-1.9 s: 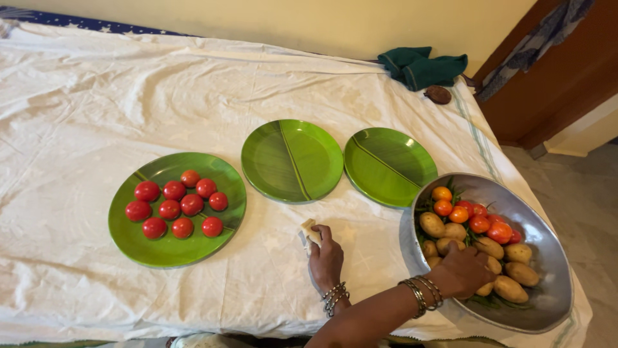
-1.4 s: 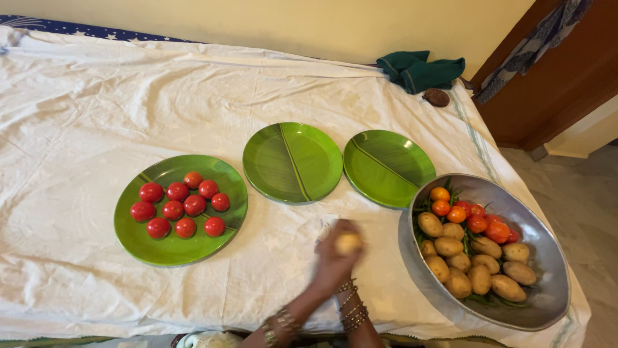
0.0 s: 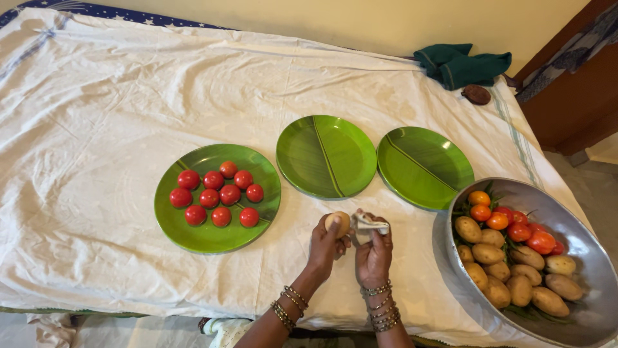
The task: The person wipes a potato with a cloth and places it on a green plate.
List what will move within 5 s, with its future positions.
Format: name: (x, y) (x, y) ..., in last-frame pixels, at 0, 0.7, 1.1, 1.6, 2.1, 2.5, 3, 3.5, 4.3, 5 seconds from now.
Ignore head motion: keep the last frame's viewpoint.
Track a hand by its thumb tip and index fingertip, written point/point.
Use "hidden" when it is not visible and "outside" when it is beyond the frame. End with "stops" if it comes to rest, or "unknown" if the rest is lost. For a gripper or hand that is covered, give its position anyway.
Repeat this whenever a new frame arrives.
light brown potato: (337, 224) (342, 216) (350, 219) (335, 214) (346, 220) (339, 215) (342, 220) (345, 219) (335, 212) (352, 233)
small white wiping cloth: (370, 227) (352, 218) (368, 217) (347, 221) (369, 223) (367, 223) (370, 216) (383, 229) (382, 225) (372, 230)
left hand: (336, 218)/(342, 218) (346, 225)/(338, 203) (356, 229)/(347, 206) (334, 217)/(332, 203) (348, 226)/(344, 208) (340, 217)/(336, 202) (361, 230)/(339, 204) (348, 224)/(342, 207) (342, 217)/(331, 199) (357, 248)/(350, 222)
right hand: (370, 227)/(369, 217) (353, 225)/(353, 207) (370, 225)/(369, 211) (354, 231)/(350, 215) (374, 226)/(373, 213) (374, 226)/(372, 215) (373, 229)/(375, 214) (389, 221)/(391, 216) (386, 223)/(386, 218) (367, 236)/(366, 219)

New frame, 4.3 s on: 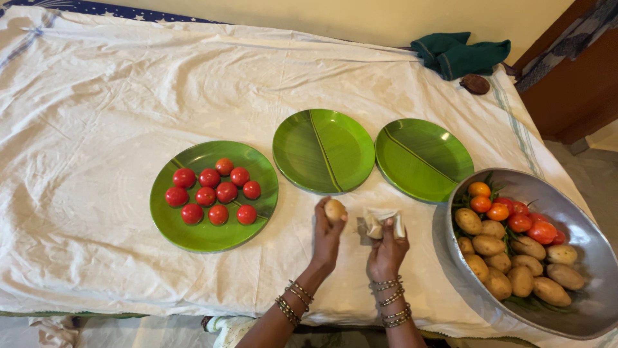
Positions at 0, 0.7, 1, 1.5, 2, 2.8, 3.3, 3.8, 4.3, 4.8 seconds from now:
light brown potato: (334, 211) (352, 232) (348, 231) (348, 225) (345, 222) (348, 229) (351, 223) stops
small white wiping cloth: (382, 222) (372, 228) (358, 231) (371, 228) (384, 223) (362, 230) (352, 233) (356, 230) (366, 225) (367, 224)
left hand: (342, 215)/(330, 198) (357, 246)/(349, 221) (354, 245)/(349, 221) (348, 225)/(346, 212) (354, 231)/(341, 211) (354, 244)/(348, 213) (349, 240)/(349, 213) (352, 239)/(348, 210) (355, 234)/(350, 207) (356, 234)/(350, 206)
right hand: (386, 221)/(386, 216) (367, 235)/(366, 217) (361, 242)/(357, 220) (370, 233)/(369, 216) (381, 228)/(378, 217) (375, 242)/(367, 217) (367, 242)/(355, 220) (367, 241)/(357, 220) (372, 238)/(363, 214) (371, 235)/(365, 212)

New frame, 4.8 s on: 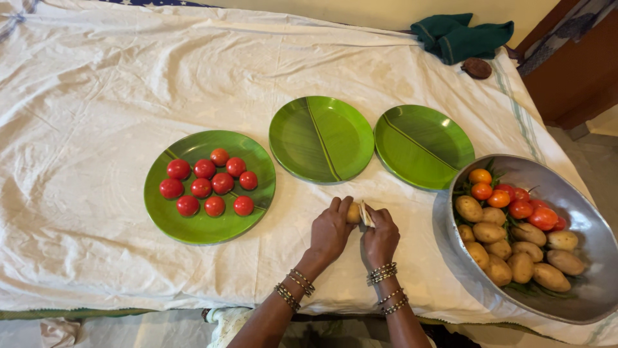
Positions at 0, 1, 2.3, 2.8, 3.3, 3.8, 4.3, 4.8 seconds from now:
left hand: (355, 225)/(349, 197) (353, 231)/(342, 213) (355, 234)/(354, 210) (357, 232)/(350, 211) (360, 232)/(350, 211) (353, 221)/(348, 202) (356, 226)/(341, 210) (350, 217)/(352, 203)

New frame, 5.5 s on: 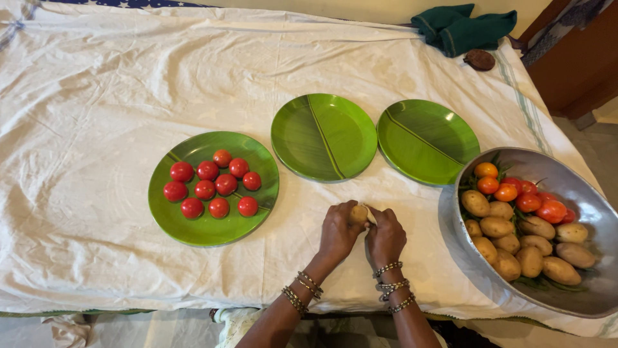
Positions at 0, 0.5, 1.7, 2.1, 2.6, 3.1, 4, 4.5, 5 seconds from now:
left hand: (364, 224)/(355, 203) (362, 229)/(351, 200) (356, 226)/(343, 218) (359, 226)/(348, 196) (363, 228)/(346, 194) (361, 230)/(352, 193) (364, 229)/(351, 200) (361, 230)/(356, 198) (362, 232)/(359, 200)
right hand: (374, 224)/(367, 202) (370, 227)/(363, 205) (360, 227)/(357, 207) (373, 222)/(367, 201) (373, 221)/(368, 214) (373, 218)/(372, 197) (377, 216)/(378, 210) (370, 221)/(367, 209) (375, 215)/(376, 206)

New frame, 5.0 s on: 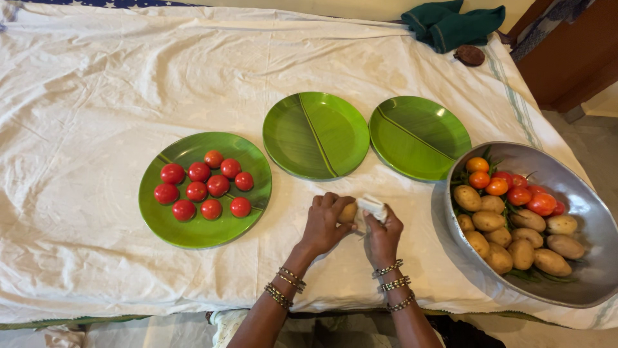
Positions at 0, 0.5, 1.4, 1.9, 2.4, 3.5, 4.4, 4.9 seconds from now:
small white wiping cloth: (371, 211) (361, 209) (349, 221) (374, 208) (358, 215) (364, 211) (355, 215) (352, 217)
left hand: (354, 229)/(351, 198) (346, 227)/(350, 199) (352, 225)/(349, 201) (357, 225)/(348, 204) (349, 223)/(347, 199) (346, 215)/(339, 196) (353, 224)/(344, 204) (349, 224)/(342, 203)
right hand: (367, 212)/(367, 203) (360, 216)/(361, 206) (359, 226)/(354, 214) (370, 211)/(370, 205) (367, 224)/(362, 206) (371, 223)/(365, 201) (364, 224)/(356, 208) (362, 226)/(355, 209)

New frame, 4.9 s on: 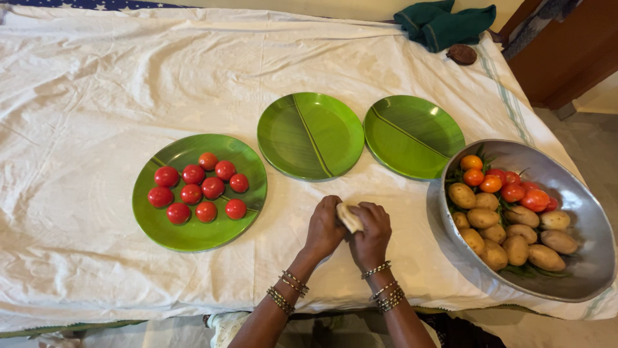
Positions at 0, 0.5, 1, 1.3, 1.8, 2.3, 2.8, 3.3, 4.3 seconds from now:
light brown potato: (340, 215) (347, 215) (344, 205) (342, 206) (342, 211) (330, 200) (347, 220) (344, 218) (341, 206)
small white wiping cloth: (350, 217) (363, 210) (375, 204) (372, 207) (375, 205) (344, 221) (384, 208) (366, 218) (380, 207)
left hand: (347, 224)/(339, 203) (348, 224)/(350, 201) (337, 201)/(343, 188) (349, 210)/(345, 192) (343, 204)/(347, 201) (323, 197)/(329, 189) (344, 229)/(352, 210) (348, 234)/(347, 200) (335, 200)/(340, 194)
right hand: (360, 226)/(353, 209) (366, 217)/(361, 205) (371, 209)/(373, 198) (370, 209)/(372, 198) (377, 205)/(376, 198) (347, 223)/(342, 213) (377, 208)/(381, 201) (368, 225)/(365, 215) (375, 209)/(379, 201)

